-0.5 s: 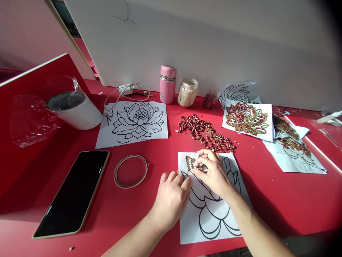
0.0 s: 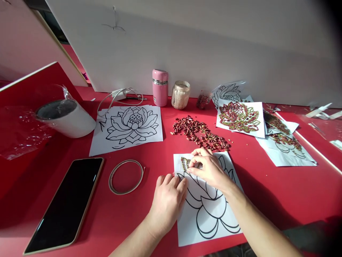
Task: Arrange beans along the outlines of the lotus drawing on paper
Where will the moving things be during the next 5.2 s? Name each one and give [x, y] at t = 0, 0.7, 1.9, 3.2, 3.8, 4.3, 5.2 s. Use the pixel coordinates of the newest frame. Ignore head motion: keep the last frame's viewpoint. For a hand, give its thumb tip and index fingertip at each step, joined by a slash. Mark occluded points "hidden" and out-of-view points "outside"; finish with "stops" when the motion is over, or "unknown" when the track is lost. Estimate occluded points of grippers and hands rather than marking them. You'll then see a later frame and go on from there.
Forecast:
small bean: hidden hidden [209, 131] [198, 164] [196, 169] [195, 168] [194, 165]
left hand: [183, 186]/[187, 184] [186, 189]/[188, 184] [193, 184]/[195, 185] [194, 185]/[193, 186] [194, 186]/[193, 187] [194, 186]/[193, 186] [193, 186]/[195, 184]
right hand: [190, 169]/[191, 169] [221, 142]/[219, 140] [211, 133]/[208, 132] [199, 163]/[201, 165] [199, 168]/[199, 170] [198, 167]/[199, 169] [197, 166]/[195, 160]

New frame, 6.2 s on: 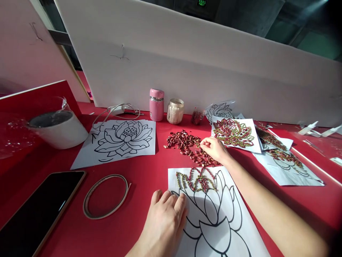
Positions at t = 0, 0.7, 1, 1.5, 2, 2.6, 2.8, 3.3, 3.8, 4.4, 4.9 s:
small bean: [201, 145] [201, 150] [192, 186] [192, 190] [192, 185] hidden hidden hidden hidden hidden hidden
small bean: hidden hidden hidden hidden hidden hidden hidden [198, 146] [198, 181] [195, 191] [196, 186]
left hand: [183, 206]/[185, 206] [184, 208]/[184, 214] stops
right hand: [202, 146]/[202, 147] [203, 151]/[201, 153] [196, 186]/[195, 189] [195, 188]/[194, 190] [195, 185]/[194, 182] [207, 158]/[204, 154] [206, 148]/[205, 147] [200, 146]/[201, 149] [201, 182]/[202, 186] [198, 192]/[199, 194] [200, 187]/[200, 185]

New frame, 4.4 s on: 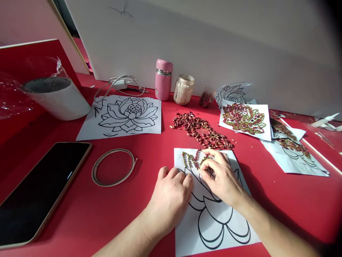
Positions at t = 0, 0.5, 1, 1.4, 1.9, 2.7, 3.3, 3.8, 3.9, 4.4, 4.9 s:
small bean: hidden hidden hidden hidden hidden [209, 135] [208, 144] [193, 169] [192, 168] [195, 164] [189, 168]
right hand: [203, 170]/[203, 172] [205, 167]/[206, 165] [214, 156]/[211, 153] [223, 128]/[218, 128] [214, 124]/[211, 127] [211, 135]/[212, 138] [210, 144]/[208, 149] [196, 169]/[196, 172] [195, 168]/[195, 171] [198, 165]/[197, 165] [195, 167]/[192, 170]

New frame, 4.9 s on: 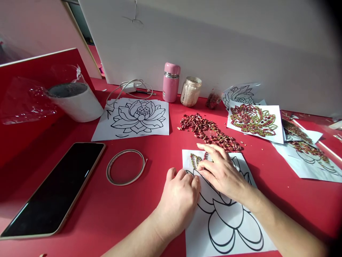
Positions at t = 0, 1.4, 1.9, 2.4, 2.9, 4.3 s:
left hand: [195, 186]/[196, 189] [195, 186]/[197, 189] [195, 185]/[196, 189] [197, 182]/[199, 182] [195, 180]/[200, 177] [197, 183]/[197, 186]
right hand: [204, 169]/[201, 172] [204, 169]/[203, 172] [203, 167]/[204, 164] [251, 127]/[246, 127] [228, 132]/[226, 131] [237, 128]/[230, 128]

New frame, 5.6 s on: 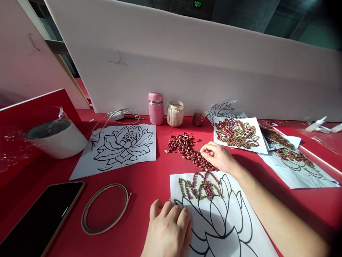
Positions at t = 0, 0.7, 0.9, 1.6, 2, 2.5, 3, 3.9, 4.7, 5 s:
small bean: hidden hidden hidden [198, 155] [200, 148] [188, 198] [183, 203] [194, 196] [191, 204] [192, 195]
left hand: [186, 217]/[187, 222] [186, 217]/[187, 224] [186, 219]/[187, 225] [185, 221]/[188, 227] [187, 223]/[189, 227] [189, 212]/[192, 214] [181, 207]/[184, 218] [190, 223]/[195, 220] [188, 224]/[192, 224] [188, 224]/[192, 225]
right hand: [204, 153]/[202, 155] [200, 156]/[200, 159] [199, 155]/[200, 159] [201, 156]/[201, 160] [201, 148]/[201, 151] [192, 195]/[190, 201] [185, 208]/[183, 208] [198, 195]/[197, 197] [194, 201]/[197, 206] [194, 194]/[198, 195]

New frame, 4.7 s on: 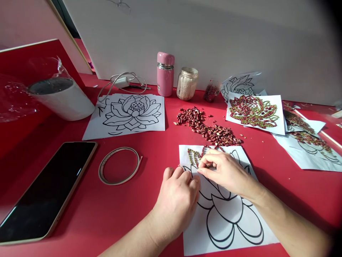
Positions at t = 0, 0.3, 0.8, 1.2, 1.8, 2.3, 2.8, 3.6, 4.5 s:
small bean: [198, 170] [200, 163] [197, 166] hidden hidden hidden hidden hidden hidden
small bean: hidden hidden hidden hidden [209, 126] [203, 139] [195, 160] [196, 160] [194, 166]
right hand: [201, 168]/[204, 172] [202, 162]/[205, 163] [200, 165]/[205, 167] [209, 149]/[206, 150] [211, 125]/[211, 128] [207, 138]/[207, 142] [198, 160]/[199, 164] [200, 159]/[199, 164] [197, 164]/[197, 170]

